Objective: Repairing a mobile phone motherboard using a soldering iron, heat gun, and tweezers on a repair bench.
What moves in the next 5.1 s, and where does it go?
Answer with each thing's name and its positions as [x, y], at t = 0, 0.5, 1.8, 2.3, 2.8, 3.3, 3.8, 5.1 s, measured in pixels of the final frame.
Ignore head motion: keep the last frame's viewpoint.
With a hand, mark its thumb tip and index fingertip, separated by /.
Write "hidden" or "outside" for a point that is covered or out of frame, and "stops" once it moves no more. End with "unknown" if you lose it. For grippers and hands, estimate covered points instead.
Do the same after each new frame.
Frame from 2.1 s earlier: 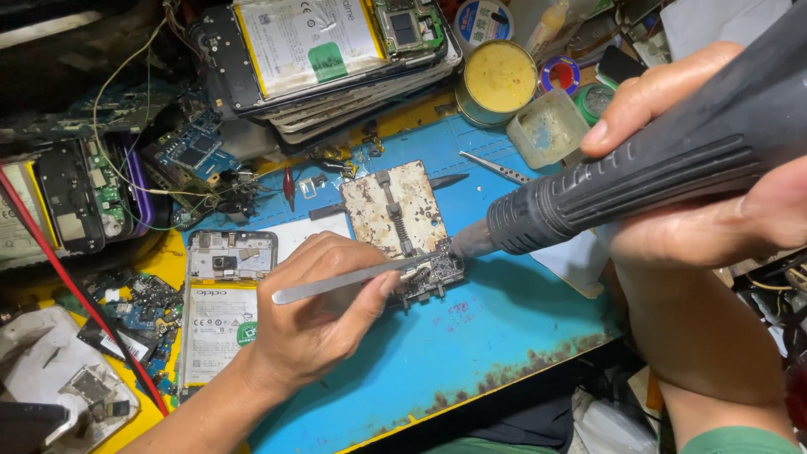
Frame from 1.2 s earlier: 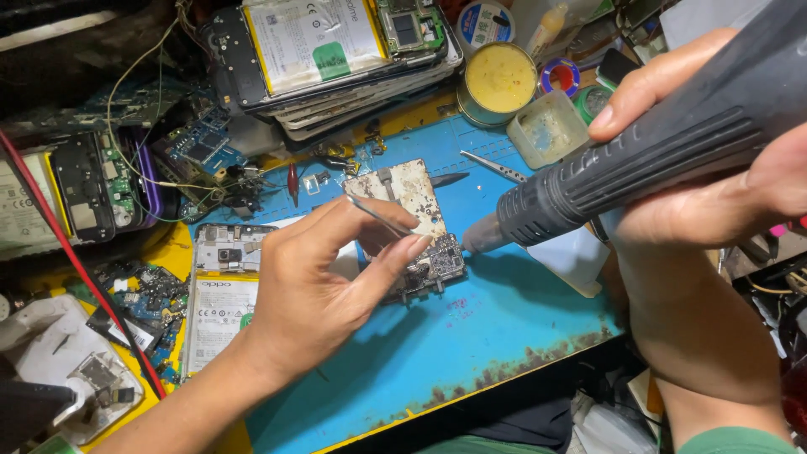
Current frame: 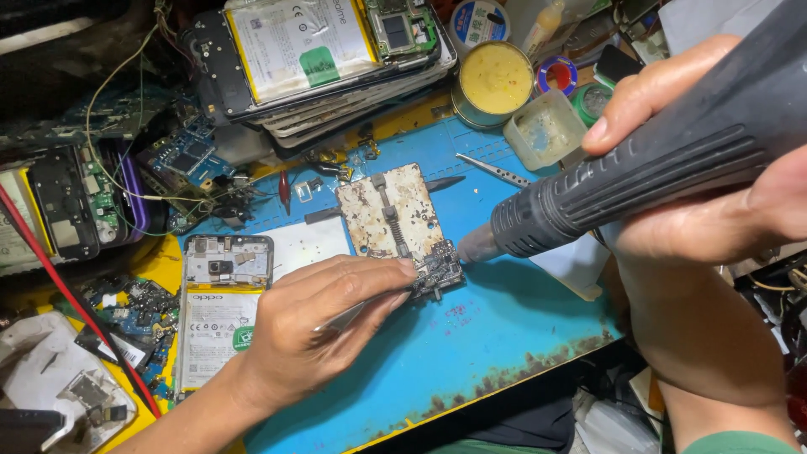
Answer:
black heat gun: [668, 158] [664, 156] [664, 217] [667, 237] [665, 245] [665, 243] [673, 234] [659, 237]

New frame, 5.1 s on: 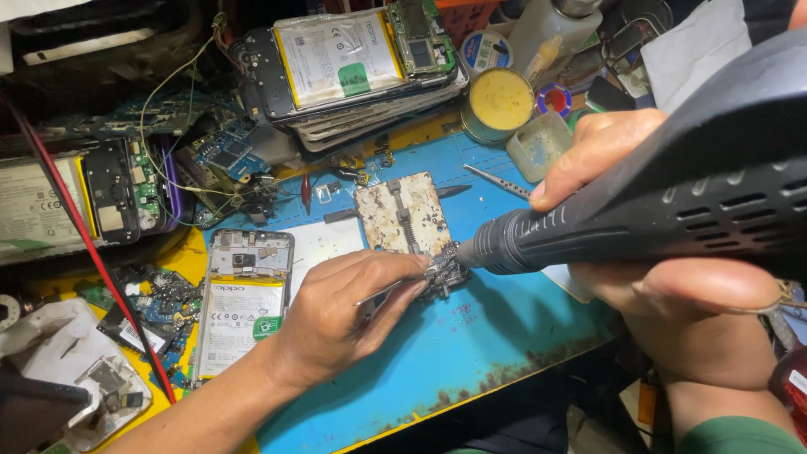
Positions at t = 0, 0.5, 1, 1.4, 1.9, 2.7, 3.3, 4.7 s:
right hand: [753, 303]/[543, 206] [757, 289]/[551, 200] [752, 293]/[553, 199] [748, 293]/[553, 198] [744, 282]/[554, 203] [742, 277]/[561, 199] [735, 267]/[561, 198] [722, 273]/[556, 200]

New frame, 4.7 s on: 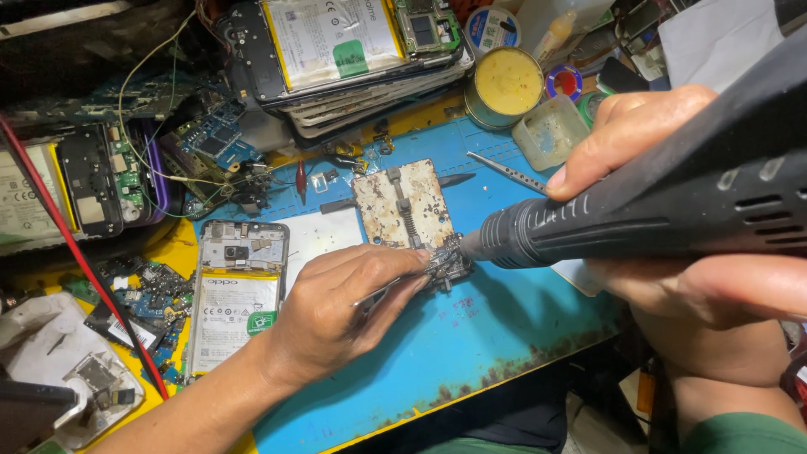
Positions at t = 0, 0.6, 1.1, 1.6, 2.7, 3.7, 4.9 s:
black heat gun: [691, 189] [690, 189] [678, 198] [684, 190] [682, 191] [678, 189] [674, 194]

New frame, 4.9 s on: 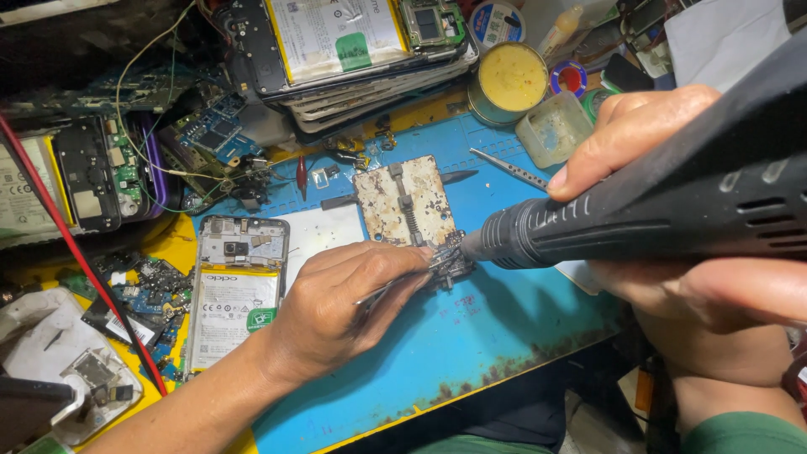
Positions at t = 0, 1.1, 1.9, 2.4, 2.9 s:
black heat gun: [691, 192] [715, 184] [699, 157] [697, 157] [696, 164]
plain steel tweezers: [393, 284] [384, 277] [276, 273] [332, 244] hidden
left hand: [425, 282]/[424, 259] [417, 277]/[412, 260] [292, 284]/[288, 265] [302, 250]/[305, 261] [315, 241]/[342, 236]
right hand: [787, 299]/[571, 189] [755, 166]/[709, 149] [762, 96]/[728, 91] [762, 96]/[729, 99] [780, 109]/[728, 125]

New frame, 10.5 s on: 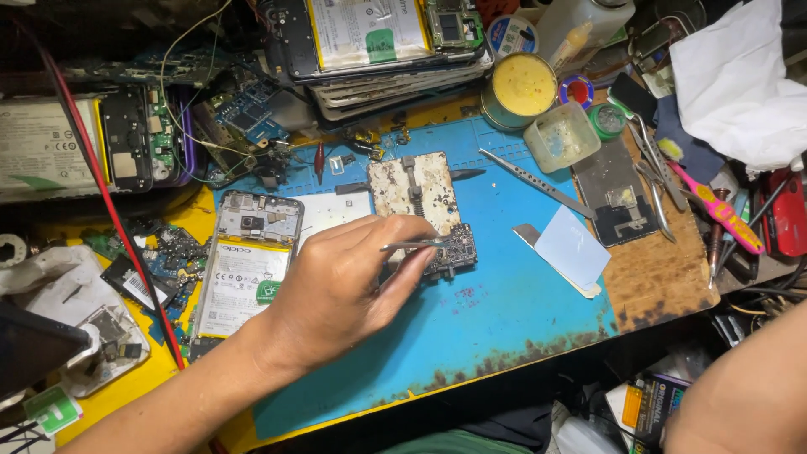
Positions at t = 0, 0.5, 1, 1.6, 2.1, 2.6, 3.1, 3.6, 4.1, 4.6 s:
black heat gun: hidden hidden [688, 212] [676, 216] [682, 217] [681, 216] [675, 219] [671, 219] [676, 210] [671, 215]
plain steel tweezers: [416, 245] [418, 255] [418, 280] [438, 289] [441, 288] stops
left hand: [431, 254]/[428, 240] [441, 259]/[440, 245] [441, 269]/[441, 254] [443, 276]/[448, 266] [446, 279]/[452, 266] [450, 286]/[454, 269] stops

